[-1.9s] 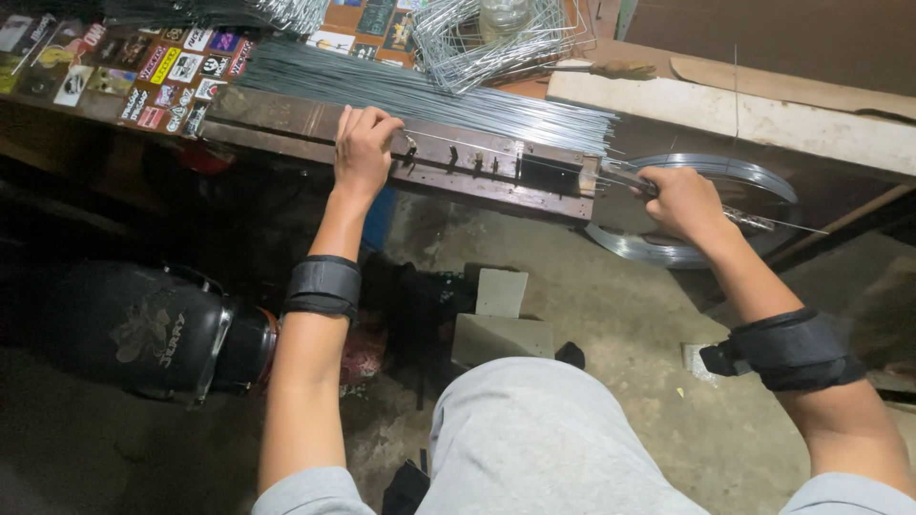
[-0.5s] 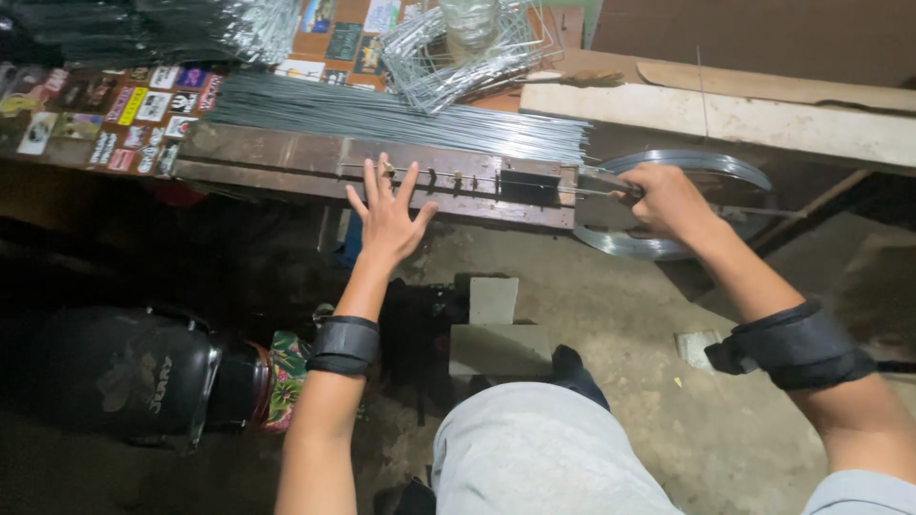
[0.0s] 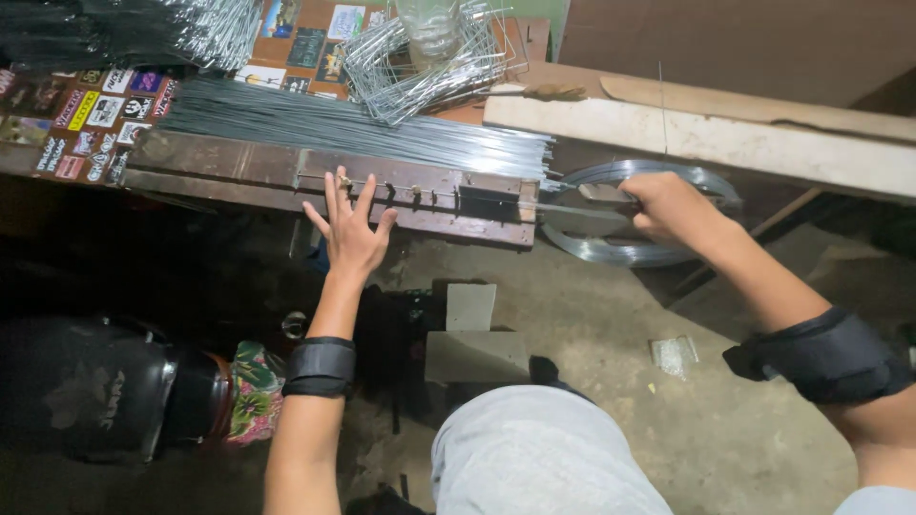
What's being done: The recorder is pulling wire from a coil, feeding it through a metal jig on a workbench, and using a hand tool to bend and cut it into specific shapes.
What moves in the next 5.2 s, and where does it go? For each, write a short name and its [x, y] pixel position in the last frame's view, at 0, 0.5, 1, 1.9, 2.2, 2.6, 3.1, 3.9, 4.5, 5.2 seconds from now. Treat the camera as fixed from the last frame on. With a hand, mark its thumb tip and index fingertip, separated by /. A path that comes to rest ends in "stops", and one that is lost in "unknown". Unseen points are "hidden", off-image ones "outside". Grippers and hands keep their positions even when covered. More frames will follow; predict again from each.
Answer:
metal bending bar tool: [658, 203] [653, 159] [586, 132] [557, 128] [546, 121] [548, 129] [542, 121] [541, 125] [542, 124] [564, 131]
left hand: [397, 212]/[374, 181] [395, 216]/[374, 183] [393, 216]/[370, 183] [414, 220]/[384, 185] [412, 217]/[383, 182] stops
right hand: [641, 215]/[626, 198] [621, 195]/[611, 191] [564, 172]/[566, 173] [554, 169]/[550, 168] [547, 162]/[544, 162] [550, 164]/[546, 164] [548, 159]/[544, 161] [547, 163]/[542, 165] [548, 165]/[540, 165] [555, 173]/[550, 170]

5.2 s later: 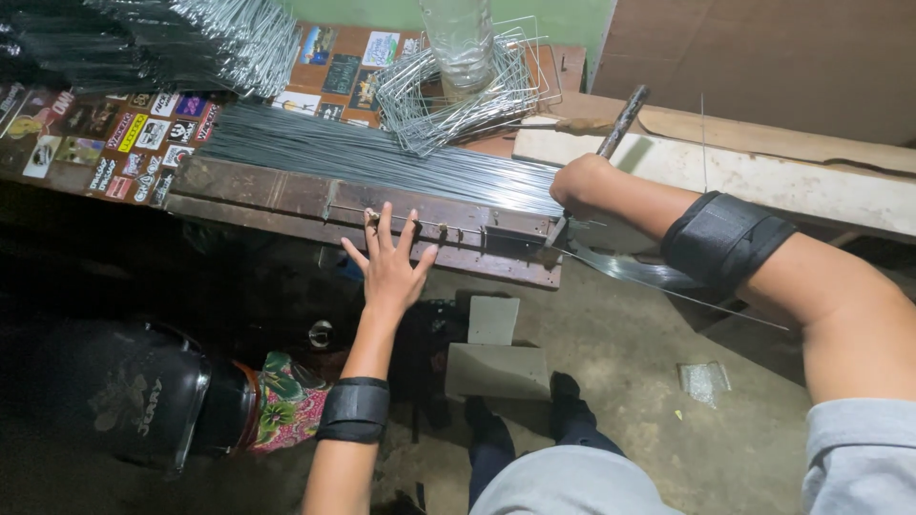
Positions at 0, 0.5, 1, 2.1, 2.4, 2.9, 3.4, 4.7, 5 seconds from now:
metal bending bar tool: [597, 166] [631, 198] [631, 235] [630, 276] [625, 282] [559, 336] [596, 297] [646, 257] [650, 256]
single length of steel wire: [555, 248] [551, 251] [540, 247] [535, 249] [537, 242] [540, 236] [515, 251] [450, 242] [450, 244]
left hand: [434, 251]/[414, 214] [432, 251]/[412, 213] [426, 249]/[404, 213] [424, 246]/[404, 211] [425, 245]/[404, 210] [427, 244]/[403, 208] [436, 211]/[446, 182] [448, 295]/[446, 255] [448, 299]/[448, 257]
right hand: [585, 209]/[580, 205] [597, 235]/[601, 223] [597, 249]/[609, 244] [589, 269]/[599, 269] [587, 271]/[602, 272] [530, 321]/[528, 315] [544, 284]/[543, 284] [607, 262]/[597, 250] [603, 259]/[599, 248]

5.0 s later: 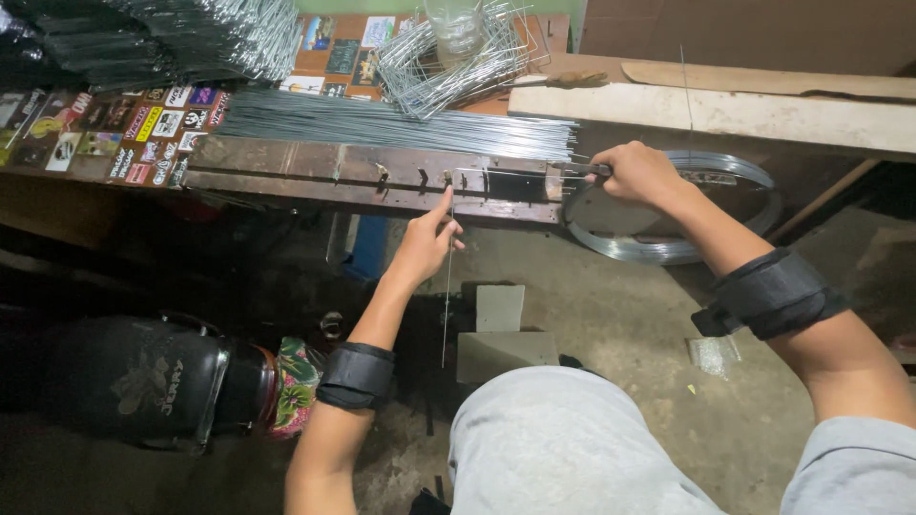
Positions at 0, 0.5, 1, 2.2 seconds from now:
metal bending bar tool: [638, 173] [637, 179] [631, 176] [645, 149]
left hand: [453, 226]/[452, 187] [459, 230]/[455, 192] [454, 204]/[448, 174] [471, 217]/[458, 179]
right hand: [595, 181]/[591, 173] [588, 185]/[590, 176] [584, 184]/[587, 177] [613, 169]/[602, 158]

